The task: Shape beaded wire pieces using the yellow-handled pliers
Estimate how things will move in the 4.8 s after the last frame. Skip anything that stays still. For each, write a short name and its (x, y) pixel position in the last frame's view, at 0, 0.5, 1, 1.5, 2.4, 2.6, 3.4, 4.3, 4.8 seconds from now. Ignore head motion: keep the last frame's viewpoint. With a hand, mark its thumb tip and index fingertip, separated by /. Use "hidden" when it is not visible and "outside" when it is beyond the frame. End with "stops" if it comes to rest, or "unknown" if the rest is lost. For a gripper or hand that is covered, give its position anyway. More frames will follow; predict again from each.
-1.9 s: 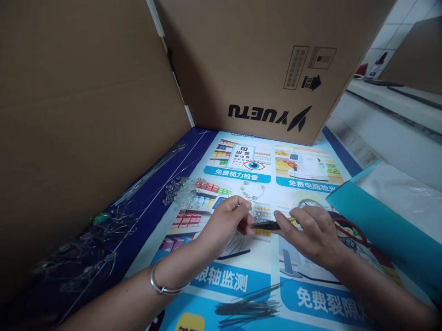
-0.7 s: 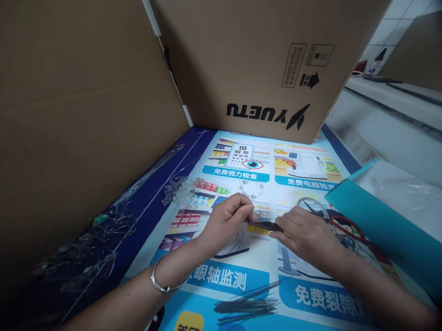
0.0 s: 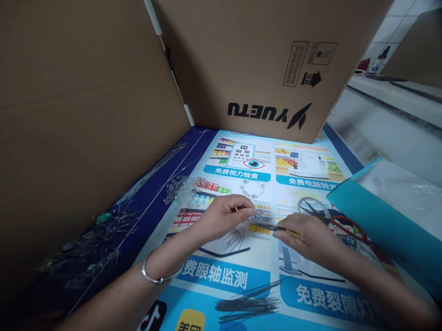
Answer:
yellow-handled pliers: (280, 229) (282, 220) (278, 231) (277, 231) (277, 234) (276, 235) (275, 231) stops
beaded wire piece: (254, 213) (243, 213) (250, 220) (251, 222) (253, 219) (253, 220) (244, 203) hidden hidden
beaded wire piece: hidden hidden hidden hidden hidden hidden hidden (240, 223) (245, 216)
left hand: (254, 210)/(256, 216) (247, 201)/(246, 208) (254, 210)/(252, 217) (256, 212)/(254, 219) (255, 211)/(254, 218) (255, 212)/(256, 218) (238, 202)/(239, 203) (231, 228)/(230, 229) (244, 219)/(250, 217)
right hand: (278, 233)/(282, 235) (279, 228)/(280, 221) (284, 234)/(279, 223) (284, 234)/(277, 224) (276, 242)/(276, 229) (274, 245)/(274, 233) (272, 237)/(273, 231) stops

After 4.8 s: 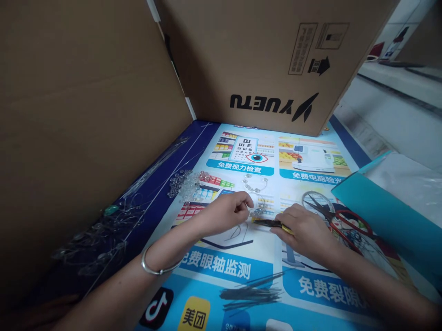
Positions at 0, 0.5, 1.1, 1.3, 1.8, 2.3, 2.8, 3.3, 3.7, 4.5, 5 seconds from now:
yellow-handled pliers: (279, 224) (283, 211) (286, 221) (283, 221) (284, 222) (282, 225) (282, 224) (284, 224) (287, 219) (285, 221) (284, 223)
beaded wire piece: (249, 210) (254, 207) (269, 219) (270, 222) (273, 225) (272, 228) (271, 228) (273, 227) (260, 208) (255, 209) (256, 211)
left hand: (247, 213)/(253, 211) (255, 204)/(254, 207) (268, 215)/(266, 218) (270, 218)/(268, 222) (271, 220)/(276, 226) (271, 222)/(275, 230) (270, 221)/(275, 229) (269, 222)/(274, 226) (257, 204)/(260, 210) (253, 200)/(253, 206) (253, 201)/(253, 208)
right hand: (277, 229)/(279, 225) (281, 216)/(281, 210) (276, 227)/(278, 230) (276, 228)/(280, 232) (277, 231)/(279, 235) (275, 232)/(279, 240) (275, 232)/(279, 239) (276, 231)/(277, 234) (281, 223)/(282, 224) (292, 224)/(283, 215) (294, 222)/(283, 217)

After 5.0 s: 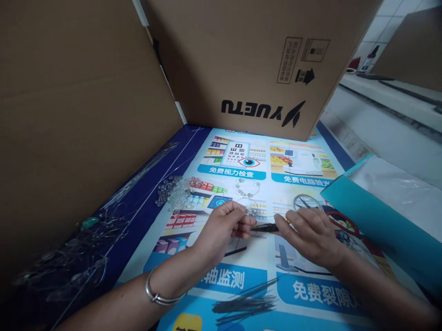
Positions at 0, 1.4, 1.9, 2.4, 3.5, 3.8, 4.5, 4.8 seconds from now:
yellow-handled pliers: (277, 228) (277, 230) (279, 233) (280, 224) (270, 232) (271, 231) (272, 236) (272, 235)
left hand: (246, 207)/(246, 214) (248, 206)/(247, 213) (251, 209)/(251, 216) (244, 203)/(244, 209) (253, 209)/(249, 218) (253, 208)/(251, 216) (254, 213)/(255, 222) (253, 211)/(254, 219)
right hand: (286, 227)/(276, 222) (274, 239)/(279, 232) (276, 238)/(282, 240) (279, 230)/(281, 218) (279, 231)/(270, 224) (273, 235)/(272, 226) (269, 244)/(280, 242) (267, 242)/(277, 240)

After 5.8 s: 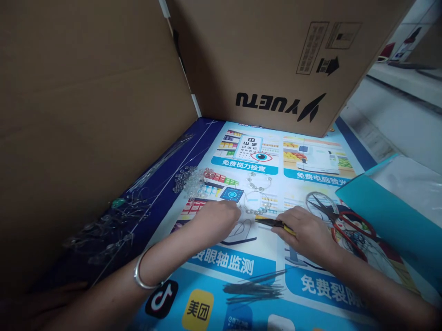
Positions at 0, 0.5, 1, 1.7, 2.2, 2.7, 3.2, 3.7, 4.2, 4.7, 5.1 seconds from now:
yellow-handled pliers: (281, 224) (281, 225) (281, 224) (299, 208) (295, 215) (293, 219) (293, 218) (292, 220) (289, 225) stops
beaded wire piece: hidden hidden (250, 219) (267, 201) (264, 200) (264, 204) (265, 202) (266, 202) (262, 205) (264, 210) (264, 209)
left hand: (235, 217)/(232, 221) (240, 220)/(237, 221) (242, 225)/(242, 228) (269, 193)/(269, 199) (266, 189)/(263, 199) (267, 193)/(264, 201) (267, 189)/(264, 199) (268, 190)/(267, 199) (267, 191)/(263, 201) (273, 197)/(268, 207) (273, 197)/(267, 207)
right hand: (277, 229)/(279, 222) (277, 229)/(278, 222) (278, 230)/(279, 221) (296, 213)/(297, 201) (298, 219)/(296, 208) (299, 219)/(294, 211) (292, 224)/(294, 212) (289, 228)/(292, 220) (294, 227)/(291, 216) stops

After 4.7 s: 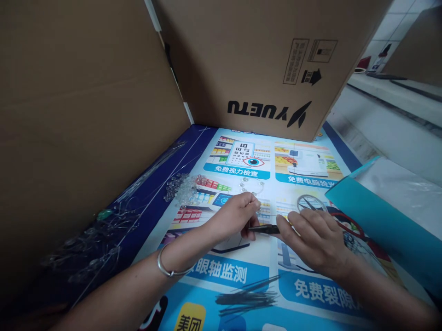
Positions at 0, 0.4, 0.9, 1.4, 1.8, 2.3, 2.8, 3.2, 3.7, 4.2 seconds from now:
yellow-handled pliers: (278, 230) (278, 229) (278, 230) (278, 235) (277, 233) (274, 231) (274, 232) (275, 232) (287, 215) (283, 221)
beaded wire piece: (255, 215) (255, 214) (257, 210) (261, 213) (258, 208) (239, 205) hidden hidden hidden hidden
beaded wire piece: hidden hidden hidden hidden hidden hidden hidden (242, 220) (274, 217) (273, 222)
left hand: (263, 202)/(259, 212) (263, 201)/(258, 212) (260, 200)/(259, 208) (263, 207)/(263, 214) (256, 202)/(257, 208) (235, 206)/(232, 212) (233, 228)/(233, 230) (229, 229)/(235, 229) (271, 219)/(269, 219) (271, 219)/(273, 225)
right hand: (286, 230)/(279, 221) (284, 231)/(279, 222) (275, 239)/(280, 227) (273, 245)/(286, 243) (272, 241)/(281, 237) (271, 236)/(277, 230) (272, 238)/(279, 233) (272, 237)/(279, 233) (277, 221)/(277, 224) (274, 227)/(275, 232)

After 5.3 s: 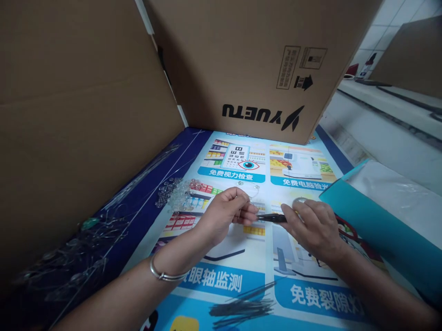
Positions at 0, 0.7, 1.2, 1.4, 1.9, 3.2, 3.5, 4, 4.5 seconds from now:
yellow-handled pliers: (284, 219) (283, 221) (283, 221) (282, 221) (282, 223) (275, 228) stops
beaded wire piece: (251, 204) (253, 208) (253, 209) (253, 209) (253, 209) (251, 215) (252, 217) (252, 215) (255, 214)
left hand: (249, 196)/(247, 203) (251, 201)/(249, 207) (252, 201)/(250, 208) (253, 202)/(250, 209) (252, 200)/(252, 207) (256, 206)/(254, 211) (257, 208)/(257, 215) stops
right hand: (287, 221)/(283, 209) (289, 219)/(283, 212) (289, 219)/(282, 212) (289, 219)/(281, 212) (283, 226)/(283, 217) (284, 231)/(276, 219) (283, 231)/(275, 221) (279, 232)/(274, 221) (271, 239)/(278, 234)

